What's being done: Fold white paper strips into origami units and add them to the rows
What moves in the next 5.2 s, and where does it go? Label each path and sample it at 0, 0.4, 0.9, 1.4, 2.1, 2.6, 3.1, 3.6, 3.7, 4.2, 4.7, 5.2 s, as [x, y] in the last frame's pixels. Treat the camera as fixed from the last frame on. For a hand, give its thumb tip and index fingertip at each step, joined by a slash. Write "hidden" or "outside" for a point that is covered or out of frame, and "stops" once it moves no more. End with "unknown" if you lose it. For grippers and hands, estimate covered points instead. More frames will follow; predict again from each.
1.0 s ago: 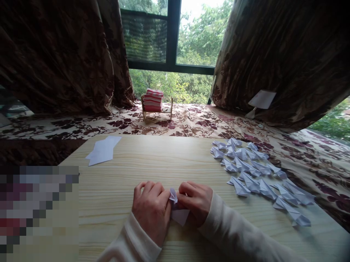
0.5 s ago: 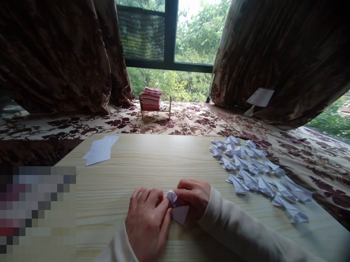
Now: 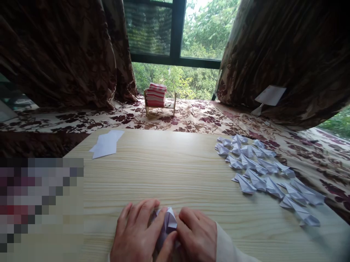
white partly folded origami paper: [168, 225] [166, 226] [163, 226] [163, 228] [167, 227] [169, 227] [167, 232] [170, 235] [169, 235] [169, 236] [168, 228] [164, 231]
left hand: [166, 233]/[168, 211] [161, 234]/[170, 213] [163, 232]/[163, 217] [161, 237]/[161, 216] [158, 209]/[161, 212] [159, 214]/[160, 221] [155, 220]/[161, 222] [162, 226]/[167, 225] [163, 226]/[166, 227] [160, 226]/[166, 225] [154, 217]/[163, 217] [150, 218]/[154, 223]
right hand: [174, 226]/[170, 225] [180, 219]/[170, 214] [174, 212]/[174, 221] [167, 223]/[165, 217] [178, 209]/[180, 197] [175, 217]/[174, 219] [173, 219]/[166, 219] [176, 218]/[171, 224] [177, 221]/[171, 222] [172, 240]/[167, 211] [175, 222]/[171, 217] [174, 225]/[172, 226]

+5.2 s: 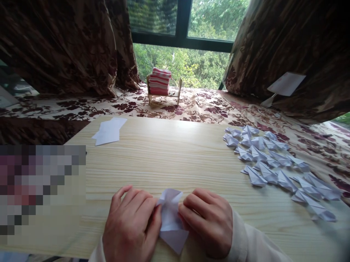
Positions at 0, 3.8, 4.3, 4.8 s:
white partly folded origami paper: [172, 220] [171, 225] [169, 231] [172, 233]
left hand: [157, 206]/[161, 211] [176, 251]/[173, 222] unknown
right hand: [182, 215]/[179, 214] [184, 231]/[172, 213] [177, 225]/[167, 216] [182, 224]/[171, 221]

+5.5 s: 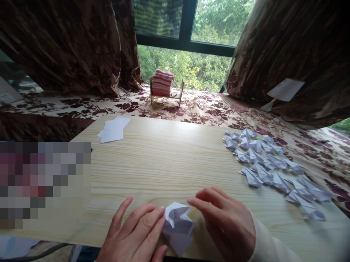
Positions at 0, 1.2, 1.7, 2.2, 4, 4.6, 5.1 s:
left hand: [161, 238]/[171, 221] [175, 234]/[175, 214] [184, 234]/[180, 208] [173, 244]/[175, 220] unknown
right hand: [202, 213]/[187, 207] [186, 220]/[175, 207] [183, 220]/[178, 209] [183, 216]/[177, 208] [188, 212]/[170, 198] [175, 204]/[176, 206] [176, 202]/[183, 204]

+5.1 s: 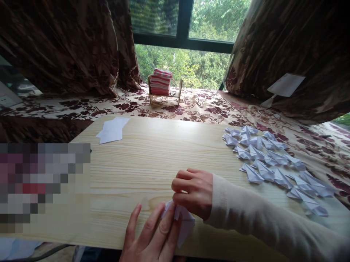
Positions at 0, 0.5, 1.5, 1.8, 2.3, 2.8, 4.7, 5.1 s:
white partly folded origami paper: [180, 221] [181, 217] [177, 216] [177, 216] [175, 216] [175, 215] [179, 213] [175, 211]
left hand: [186, 245]/[182, 219] [185, 249]/[182, 218] [178, 244]/[182, 222] [177, 243]/[182, 222] [176, 243]/[180, 223] [168, 241]/[180, 226] unknown
right hand: [176, 201]/[183, 203] [187, 186]/[184, 190] [191, 223]/[177, 212] [192, 222]/[182, 216] [181, 218]/[173, 210] [179, 216]/[173, 210] [197, 209]/[182, 199] [183, 210]/[177, 207]

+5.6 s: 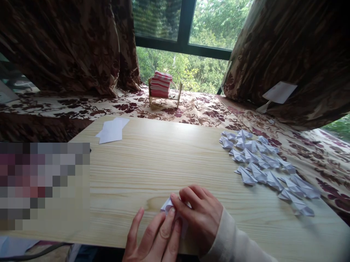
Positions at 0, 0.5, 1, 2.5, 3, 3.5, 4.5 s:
white partly folded origami paper: [174, 211] [175, 213] [176, 216] [174, 201] [172, 199] [169, 201] [174, 194]
right hand: [177, 206]/[171, 198] [181, 212]/[175, 205] [186, 217]/[178, 205] [189, 209]/[181, 205] [181, 197]/[177, 189] [180, 197]/[175, 197] [174, 174]/[175, 178]

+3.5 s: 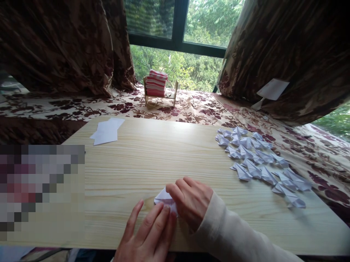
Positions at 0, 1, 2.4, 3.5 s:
white partly folded origami paper: [166, 201] [171, 194] [170, 204] [175, 207]
left hand: [178, 244]/[178, 218] [178, 246]/[179, 217] [165, 216]/[165, 193] [164, 202]/[172, 200]
right hand: [177, 196]/[172, 196] [171, 173]/[172, 177] [176, 195]/[175, 199] [180, 196]/[180, 204]

